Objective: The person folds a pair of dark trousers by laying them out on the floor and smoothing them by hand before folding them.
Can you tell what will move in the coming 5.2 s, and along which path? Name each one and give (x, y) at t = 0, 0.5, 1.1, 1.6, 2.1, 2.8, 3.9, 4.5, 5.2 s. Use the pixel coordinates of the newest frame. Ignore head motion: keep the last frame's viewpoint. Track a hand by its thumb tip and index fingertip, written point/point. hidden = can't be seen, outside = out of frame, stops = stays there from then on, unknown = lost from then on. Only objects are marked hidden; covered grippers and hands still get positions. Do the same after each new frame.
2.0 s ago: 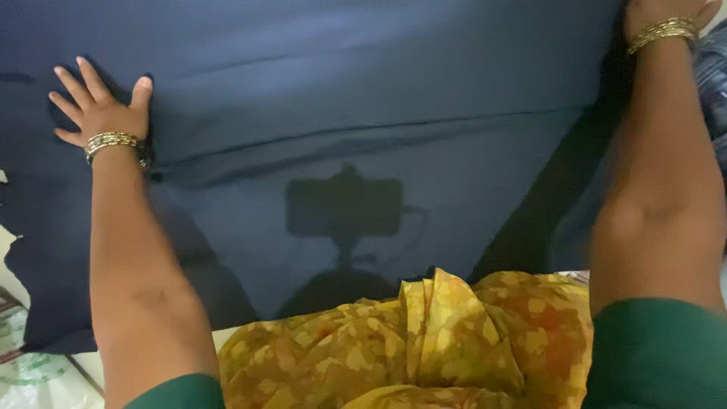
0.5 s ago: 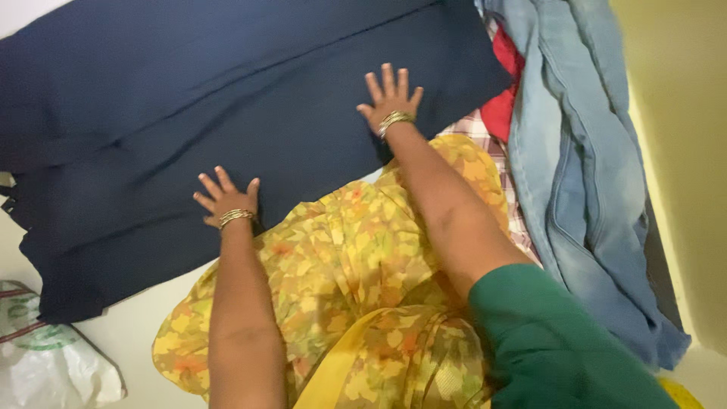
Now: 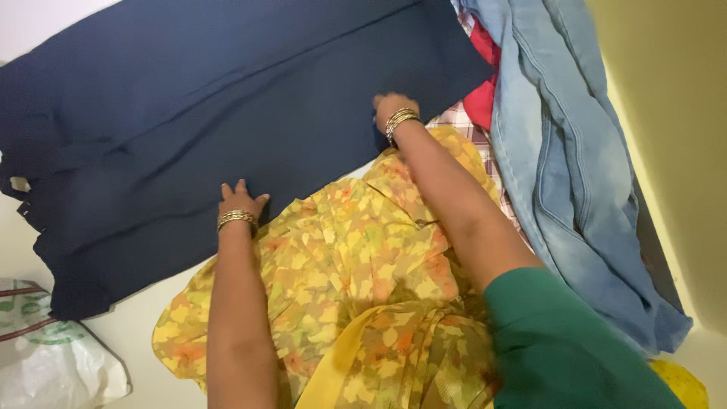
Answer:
dark navy trousers: (233, 102) (250, 116) (263, 129) (260, 127) (253, 131) (243, 120) (231, 117) (249, 110) (251, 104)
left hand: (269, 195)/(240, 178) (259, 220)/(232, 218) (221, 247)/(181, 221) (123, 252)/(111, 255) (134, 250)/(98, 261) (111, 212)/(81, 221) outside outside (47, 192)/(24, 204)
right hand: (380, 117)/(383, 104) (403, 115)/(407, 92) (338, 211)/(337, 150) (340, 210)/(338, 150) (346, 208)/(343, 148) (344, 207)/(344, 147) (353, 212)/(356, 150) (347, 208)/(351, 147) (345, 210)/(348, 148)

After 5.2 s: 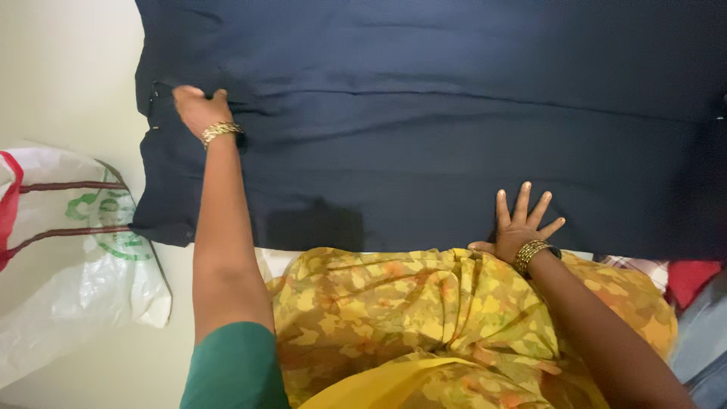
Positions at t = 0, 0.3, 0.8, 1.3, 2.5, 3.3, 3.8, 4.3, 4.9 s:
left hand: (220, 90)/(198, 91) (272, 105)/(244, 76) (373, 144)/(370, 102) (434, 149)/(427, 111) (451, 187)/(440, 148) (423, 140)/(402, 106) (390, 112)/(363, 79) (351, 91)/(327, 64) (326, 67)/(297, 37)
right hand: (467, 248)/(501, 192) (468, 248)/(501, 190) (463, 236)/(493, 177) (461, 162)/(467, 132) (517, 190)/(537, 149) (566, 121)/(607, 92) (487, 87)/(505, 51) (556, 52)/(587, 29) (506, 50)/(532, 2)

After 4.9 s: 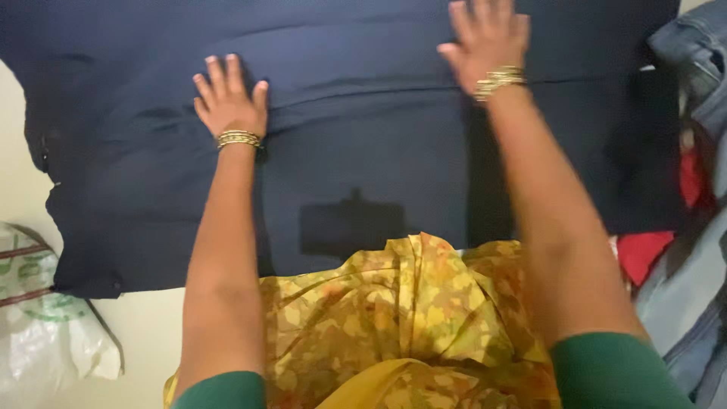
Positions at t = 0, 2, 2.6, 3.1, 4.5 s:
dark navy trousers: (352, 111) (352, 111) (352, 111) (352, 111) (374, 138)
left hand: (263, 84)/(229, 56) (293, 60)/(263, 24) (352, 173)/(328, 148) (354, 219)/(333, 178) (163, 210)/(174, 213)
right hand: (442, 49)/(459, 0) (483, 29)/(520, 5) (453, 149)/(480, 118) (488, 175)/(513, 142) (433, 246)/(453, 196)

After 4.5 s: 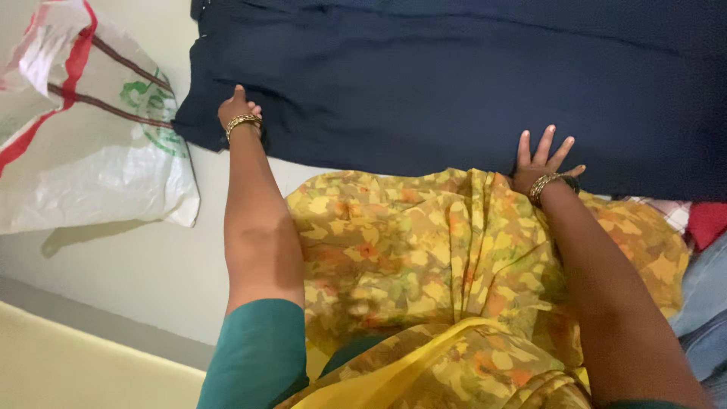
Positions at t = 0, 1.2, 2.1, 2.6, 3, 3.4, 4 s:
dark navy trousers: (449, 68) (435, 61) (443, 26) (443, 30) (450, 31) (443, 30) (453, 24)
left hand: (238, 84)/(245, 92) (216, 69)/(206, 89) outside outside outside outside outside

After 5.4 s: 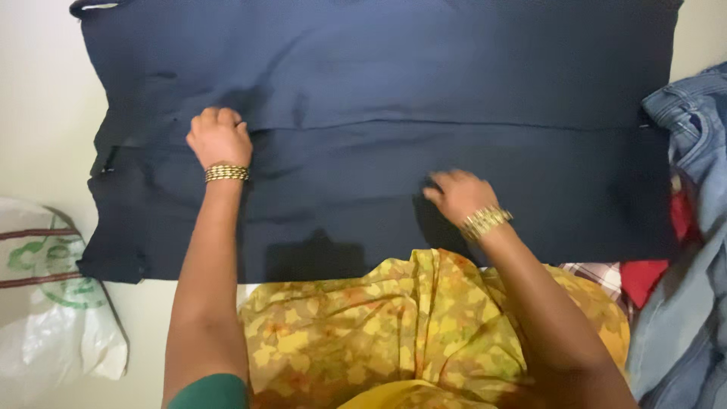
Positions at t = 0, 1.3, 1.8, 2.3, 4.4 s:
dark navy trousers: (381, 127) (381, 127) (381, 127) (381, 127) (379, 166)
left hand: (243, 127)/(238, 122) (227, 13)/outside (261, 1)/outside (240, 43)/(197, 2) (50, 70)/(43, 61)
right hand: (427, 193)/(435, 177) (430, 77)/(455, 41) (445, 18)/outside (587, 48)/(628, 10) (640, 160)/(636, 139)

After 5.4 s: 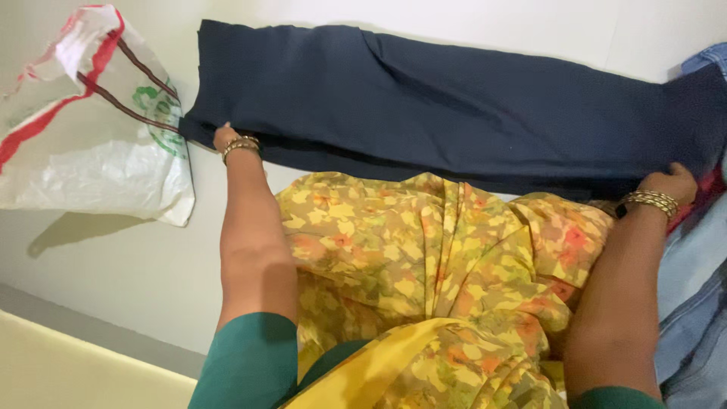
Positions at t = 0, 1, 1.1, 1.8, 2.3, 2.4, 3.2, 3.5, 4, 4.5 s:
dark navy trousers: (443, 111) (435, 114) (440, 114) (435, 95) (435, 95) (435, 95) (435, 95) (434, 105) (434, 112) (437, 97)
left hand: (224, 124)/(235, 126) (194, 126)/(170, 125) (202, 111)/(173, 104) (352, 113)/(332, 69) (343, 117)/(318, 62) (331, 115)/(300, 65) (307, 23)/outside (299, 9)/(294, 6) (360, 105)/(353, 88) (342, 135)/(341, 126)
right hand: (673, 174)/(678, 157) (698, 180)/(723, 167) (697, 182)/outside (561, 108)/(609, 81) (579, 98)/(625, 81) (608, 96)/(661, 85) (646, 88)/(655, 66) (665, 90)/(660, 82) (688, 89)/(696, 79) (552, 146)/(560, 139)

